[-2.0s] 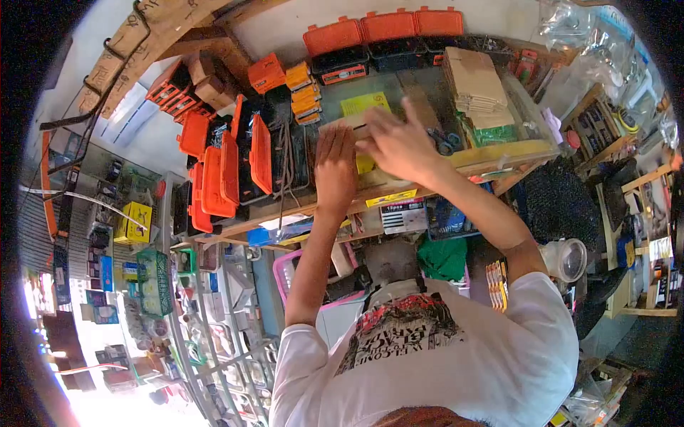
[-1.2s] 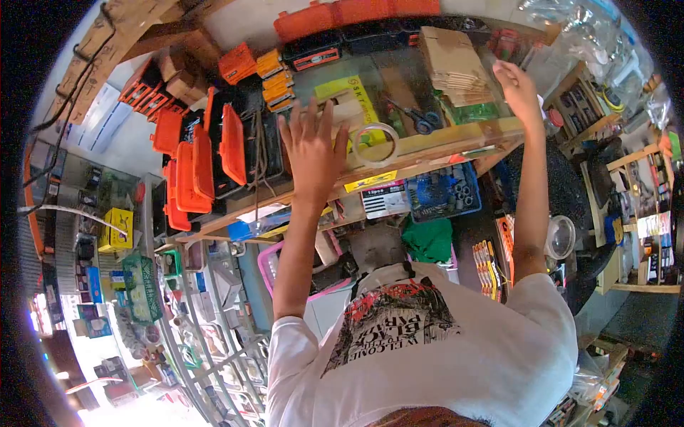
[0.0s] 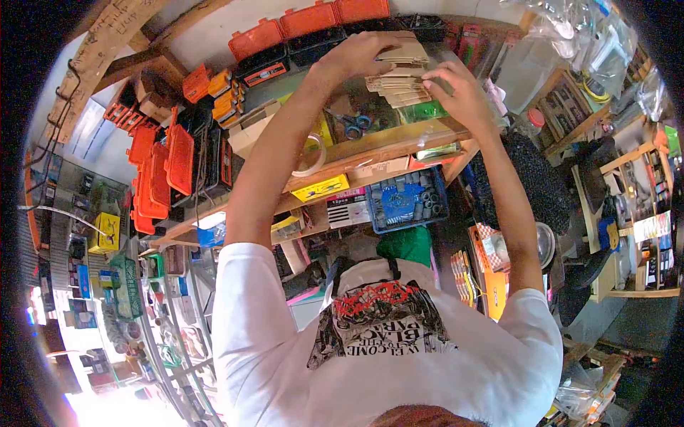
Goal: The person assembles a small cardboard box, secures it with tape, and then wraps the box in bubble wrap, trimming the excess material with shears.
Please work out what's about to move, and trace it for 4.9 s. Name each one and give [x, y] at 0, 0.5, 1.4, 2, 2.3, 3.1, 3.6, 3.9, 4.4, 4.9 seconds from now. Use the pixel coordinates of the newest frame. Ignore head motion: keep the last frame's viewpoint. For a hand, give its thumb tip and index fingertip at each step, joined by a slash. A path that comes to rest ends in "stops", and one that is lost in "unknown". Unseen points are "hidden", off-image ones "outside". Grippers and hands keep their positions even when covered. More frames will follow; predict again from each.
bunch of flattened cardboard boxes: [398, 49] [397, 39] [399, 43] [396, 41] [396, 38] [396, 36] [397, 34] [396, 37] stops
left hand: [393, 66]/[400, 42] [393, 49]/[393, 33] [387, 47]/[387, 31] [386, 45]/[384, 31] [384, 44]/[383, 27] [380, 43]/[379, 24] [377, 43]/[372, 25] [381, 47]/[376, 30] [388, 54]/[385, 28] [383, 60]/[384, 20]
right hand: [429, 83]/[429, 75] [411, 84]/[410, 70] [414, 73]/[416, 61] [413, 78]/[405, 60] [412, 77]/[402, 49] [412, 78]/[400, 48] [412, 77]/[401, 47] [416, 70]/[403, 46] [429, 61]/[408, 47] [425, 61]/[408, 48]

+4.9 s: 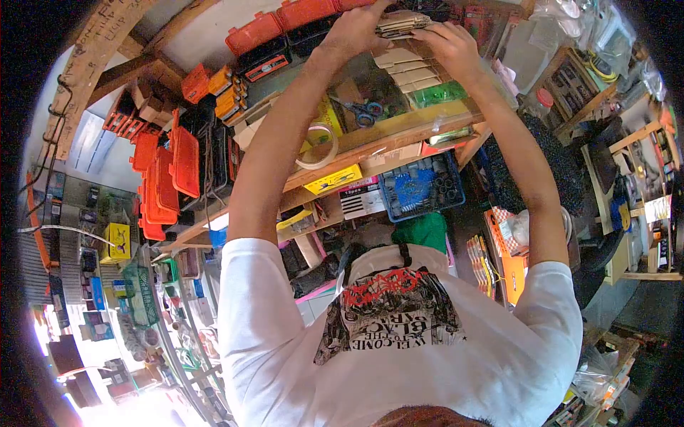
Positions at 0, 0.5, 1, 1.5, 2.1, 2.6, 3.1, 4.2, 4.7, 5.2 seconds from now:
bunch of flattened cardboard boxes: [402, 25] [403, 22] [407, 22] [400, 39] stops
roll of clear tape: [316, 146] [316, 146] [316, 146] [316, 146] [316, 146] [311, 145] [342, 173] [366, 296] stops
left hand: [390, 44]/[387, 3] [385, 39]/outside [385, 36]/outside [398, 72]/[402, 43] [270, 127]/[254, 103] [267, 133]/[257, 107] [280, 188]/[261, 167] [358, 277]/[356, 280] [361, 276]/[356, 278] [354, 270]/[357, 274]
right hand: [433, 43]/[415, 30] [427, 42]/[425, 32] [430, 76]/[418, 50] [441, 53]/[450, 53] [339, 98]/[339, 92] [322, 170]/[317, 156] [345, 203]/[343, 184] [369, 317]/[373, 309] [373, 129]/[365, 120] [360, 110]/[355, 101]

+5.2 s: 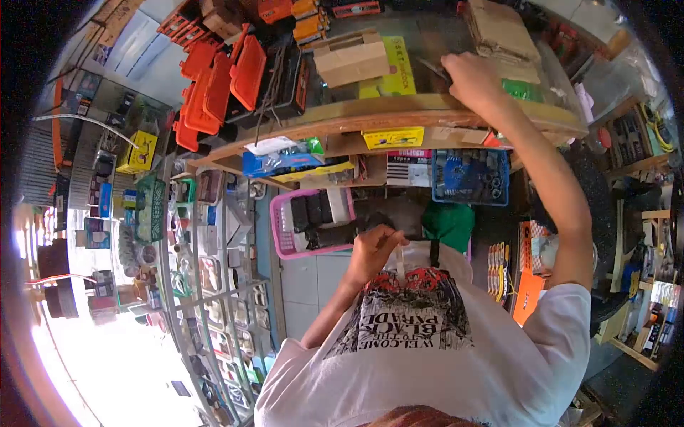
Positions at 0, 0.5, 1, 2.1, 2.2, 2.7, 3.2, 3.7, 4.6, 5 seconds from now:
roll of clear tape: [401, 269] [403, 269] [409, 263] [413, 243] [414, 240] [431, 217] [425, 105] [432, 102] [441, 70] [441, 70]
blue-handled scissors: [438, 70] [485, 106] [443, 256] [444, 213] [459, 178] [443, 75] [438, 69] stops
left hand: [398, 234]/[397, 240] [391, 230]/[406, 241] [403, 229]/[414, 236] [409, 232]/[402, 197] [410, 227]/[401, 194] [429, 204]/[420, 168] [404, 98]/[364, 82] [422, 141]/[377, 95] [427, 194]/[418, 145] [445, 201]/[427, 140]
right hand: [452, 76]/[449, 66] [487, 118]/[479, 93] [466, 271]/[448, 252] [465, 223]/[452, 203] [475, 191]/[462, 165] [457, 80]/[457, 67] [422, 146]/[434, 120] [454, 129]/[444, 107] [455, 110]/[448, 92] [431, 144]/[430, 121]

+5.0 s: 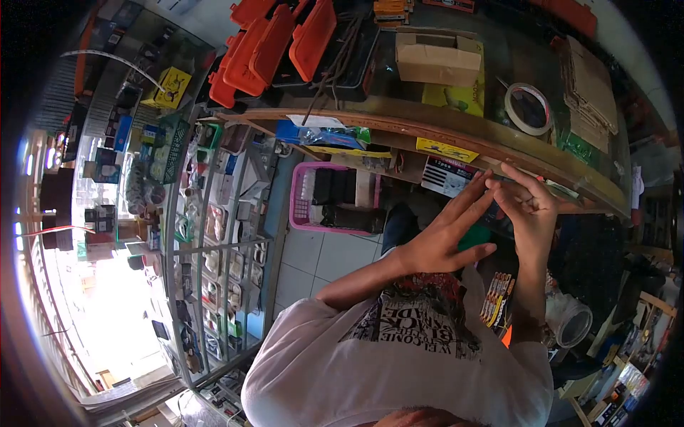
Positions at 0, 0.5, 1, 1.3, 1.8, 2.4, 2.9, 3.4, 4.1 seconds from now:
small brown cardboard box: [438, 59] [438, 59] [438, 59] [438, 59] [452, 56] [444, 56] stops
short strip of clear tape: hidden hidden [563, 120] [542, 72] [496, 41] [486, 21] [490, 38] [476, 48] [473, 50]
left hand: [489, 251]/[497, 186] [491, 244]/[499, 180] [519, 132]/[510, 50] [461, 56]/[463, 25] [455, 69]/[457, 47] [455, 70]/[462, 51] [457, 70]/[461, 41] [454, 69]/[463, 36] [448, 68]/[471, 46]
right hand: [498, 190]/[503, 163] [504, 190]/[513, 179] [570, 123]/[582, 111] [570, 85]/[559, 72] [499, 50]/[501, 39] [479, 22]/[493, 11] [518, 35]/[504, 32] [519, 35]/[496, 36] [503, 37]/[490, 41]

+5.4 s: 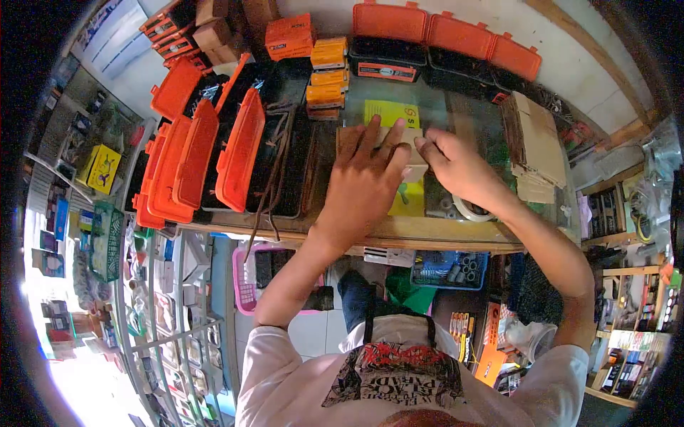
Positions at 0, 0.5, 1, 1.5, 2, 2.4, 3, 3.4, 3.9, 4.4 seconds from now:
small brown cardboard box: [393, 153] [398, 152] [401, 155] [406, 162] [418, 185] [421, 180] [420, 180] [415, 201] [426, 233] [418, 231]
left hand: [402, 172]/[401, 150] [400, 172]/[413, 147] [399, 174]/[420, 148] [407, 172]/[413, 147] [409, 161]/[399, 147] [408, 131]/[407, 124] [396, 145]/[390, 133] [402, 198]/[383, 158] [408, 243]/[383, 203] [408, 239]/[381, 201]
right hand: [417, 141]/[424, 153] [439, 121]/[437, 148] [440, 138]/[431, 168] [437, 147]/[435, 172] [464, 206]/[458, 182] [424, 231]/[441, 186] [434, 228]/[447, 177] [419, 247]/[440, 185] [440, 240]/[440, 199] [423, 219]/[402, 185]

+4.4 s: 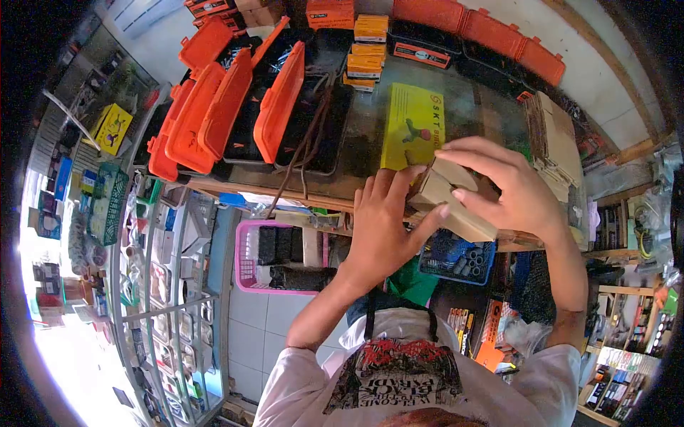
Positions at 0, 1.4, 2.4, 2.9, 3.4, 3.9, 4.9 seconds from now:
left hand: [442, 210]/[419, 169] [439, 212]/[442, 169] [446, 219]/[447, 179] [440, 193]/[437, 178] [431, 176]/[422, 169] [429, 165]/[423, 172] [439, 173]/[433, 170]
right hand: [461, 189]/[444, 153] [461, 163]/[428, 129] [459, 204]/[447, 140] [463, 203]/[446, 146] [461, 200]/[450, 155] [464, 191]/[452, 169] [465, 197]/[460, 189]

